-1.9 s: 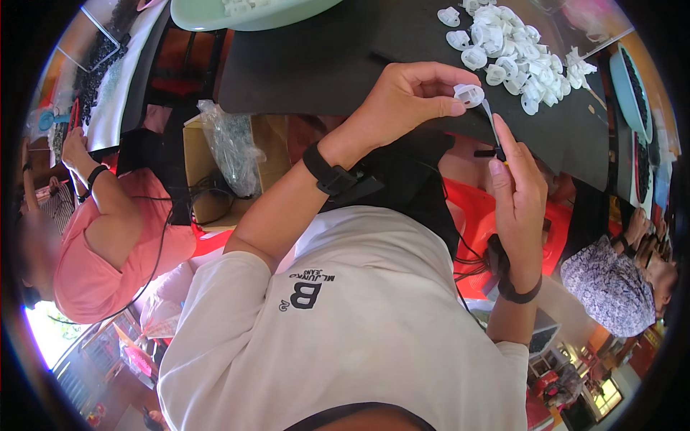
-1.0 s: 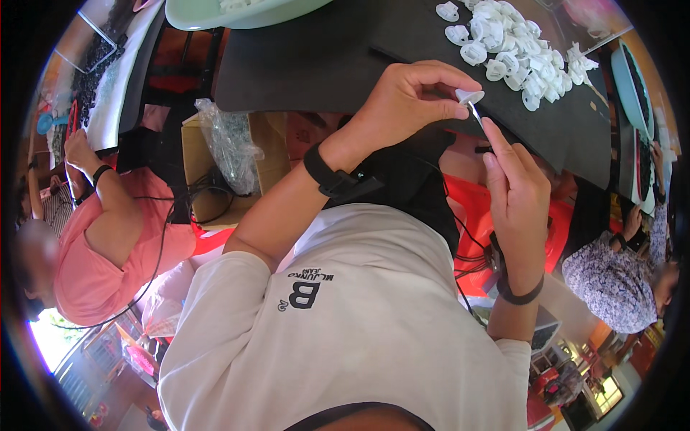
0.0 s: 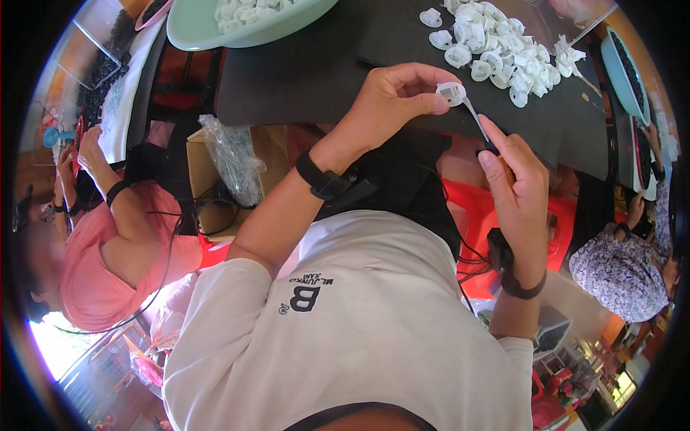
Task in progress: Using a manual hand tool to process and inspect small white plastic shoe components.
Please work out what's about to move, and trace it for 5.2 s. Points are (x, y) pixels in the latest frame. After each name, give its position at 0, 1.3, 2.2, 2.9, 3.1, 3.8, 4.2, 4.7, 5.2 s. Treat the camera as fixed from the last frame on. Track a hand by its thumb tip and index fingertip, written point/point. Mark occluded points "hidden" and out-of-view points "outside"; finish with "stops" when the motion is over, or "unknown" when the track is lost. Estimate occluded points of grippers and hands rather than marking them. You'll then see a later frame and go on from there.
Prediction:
metal hand tool with yellow and black handle: (488, 144) (481, 141) (482, 138) (476, 136) (474, 134) (488, 140) (502, 139) (481, 107) (479, 108)
small white plastic shoe component: hidden hidden hidden hidden hidden hidden hidden (453, 94) (447, 108)
left hand: (443, 105)/(453, 85) (444, 105)/(457, 87) (445, 104)/(458, 87) (442, 107)/(455, 90) (442, 108)/(456, 93) outside (453, 75)/(471, 58) (454, 106)/(455, 86) (443, 112)/(453, 98)
right hand: (490, 157)/(484, 122) (484, 143)/(470, 123) (484, 148)/(475, 125) (479, 145)/(473, 124) (477, 141)/(471, 123) (475, 144)/(482, 108) (481, 147)/(498, 110) (457, 120)/(476, 78) (457, 119)/(474, 76)

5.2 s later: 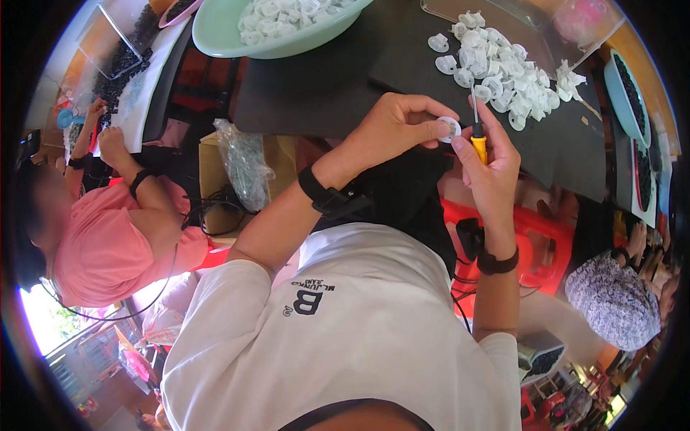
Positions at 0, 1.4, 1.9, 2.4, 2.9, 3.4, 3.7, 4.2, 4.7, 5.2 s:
metal hand tool with yellow and black handle: (478, 130) (475, 157) (470, 158) (470, 157) (468, 153) (476, 152) (478, 125) (479, 157) (461, 140) (461, 140)
small white plastic shoe component: (448, 129) (445, 114) (444, 117) (444, 116) (445, 118) (447, 126) (450, 128) (444, 112) (446, 119) (447, 120)
left hand: (445, 133)/(454, 121) (443, 128)/(451, 103) (442, 131)/(451, 105) (442, 130)/(450, 106) (442, 132)/(452, 109) (443, 136)/(456, 116) (442, 139)/(457, 116) (439, 125)/(453, 100) (438, 131)/(452, 108) (438, 132)/(453, 109)
right hand: (457, 140)/(474, 100) (470, 165)/(471, 134) (467, 166)/(464, 134) (465, 166)/(464, 132) (467, 162)/(462, 130) (479, 161)/(462, 138) (460, 139)/(467, 98) (478, 164)/(472, 130) (472, 168)/(464, 135) (477, 171)/(467, 137)

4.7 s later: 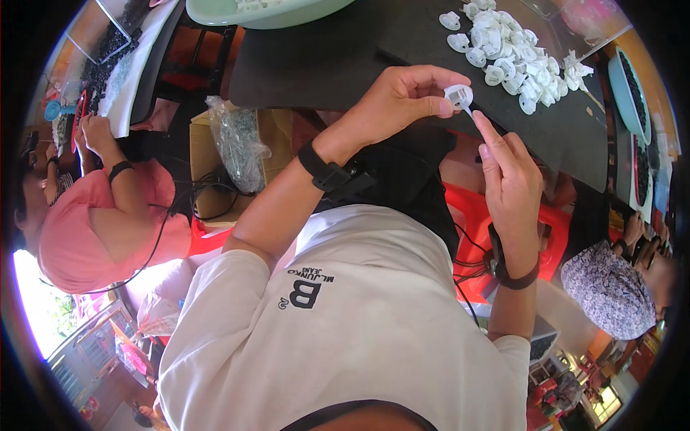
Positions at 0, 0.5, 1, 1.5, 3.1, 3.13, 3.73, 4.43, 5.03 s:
metal hand tool with yellow and black handle: (474, 120) (474, 119) (469, 117) (471, 119) (483, 144) (483, 144) (464, 112) (472, 138) (474, 124)
right hand: (485, 149)/(478, 114) (490, 152)/(481, 116) (482, 150)/(471, 113) (484, 153)/(477, 116) (482, 153)/(477, 120) (482, 154)/(477, 120) (476, 139)/(470, 113) (476, 164)/(472, 126) (482, 158)/(479, 124)

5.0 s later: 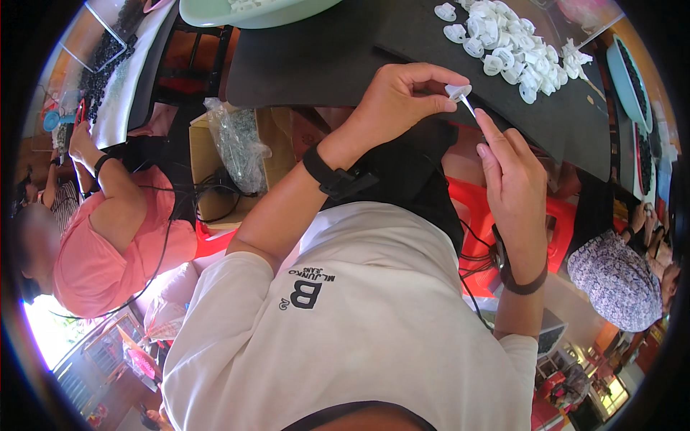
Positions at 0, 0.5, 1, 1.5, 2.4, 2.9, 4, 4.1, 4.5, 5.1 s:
metal hand tool with yellow and black handle: (474, 115) (470, 115) (471, 113) (469, 121) (499, 106) (496, 111) (510, 45) (505, 46) (498, 60) (494, 67)
small white plastic shoe component: (445, 12) (445, 12) (445, 12) (445, 12) (445, 12) (439, 16) (486, 52) (483, 55) (474, 67) (468, 70)
left hand: (450, 105)/(465, 83) (449, 108)/(464, 86) (446, 98)/(460, 77) (443, 91)/(454, 72) outside (433, 27)/(440, 18) (471, 43)/(480, 43) (469, 47)/(477, 46) (468, 70)/(474, 61) (466, 79)/(471, 63)
right hand: (484, 149)/(480, 115) (481, 146)/(476, 116) (483, 144)/(476, 113) (473, 145)/(469, 112) (500, 116)/(499, 89) (495, 121)/(495, 94) (494, 51)/(501, 21) (489, 53)/(496, 23) (484, 68)/(496, 35) (481, 78)/(483, 47)

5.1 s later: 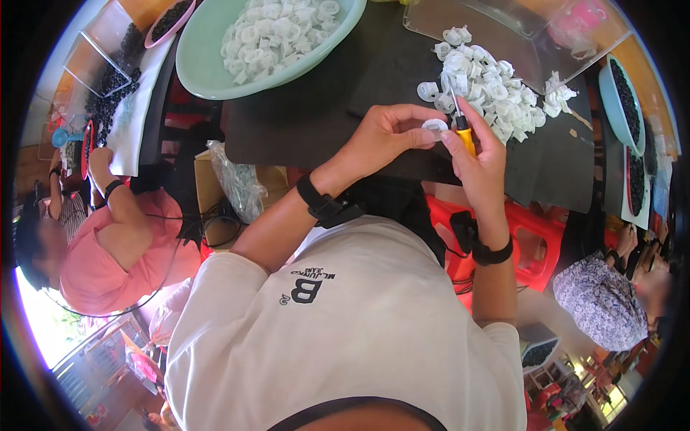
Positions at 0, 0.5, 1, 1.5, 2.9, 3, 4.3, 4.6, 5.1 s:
metal hand tool with yellow and black handle: (461, 123) (461, 159) (456, 159) (455, 159) (446, 151) (446, 151) (466, 167) (460, 165) (446, 149)
right hand: (446, 137)/(453, 102) (459, 169)/(457, 137) (455, 166)/(452, 136) (456, 167)/(451, 137) (458, 168)/(447, 142) (459, 169)/(447, 142) (466, 177)/(462, 146) (464, 176)/(458, 145) (456, 177)/(449, 150)

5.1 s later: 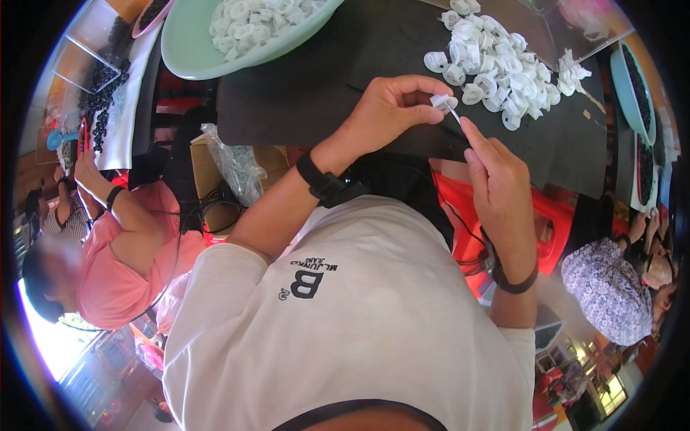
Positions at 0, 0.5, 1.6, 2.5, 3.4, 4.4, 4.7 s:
metal hand tool with yellow and black handle: (460, 124) (477, 135) (455, 120) (459, 122) (464, 139) (454, 119) (448, 116)
right hand: (470, 155)/(464, 125) (482, 152)/(473, 119) (468, 150)/(457, 118) (474, 153)/(464, 123) (467, 145)/(460, 121) (467, 147)/(457, 115) (465, 144)/(453, 115)

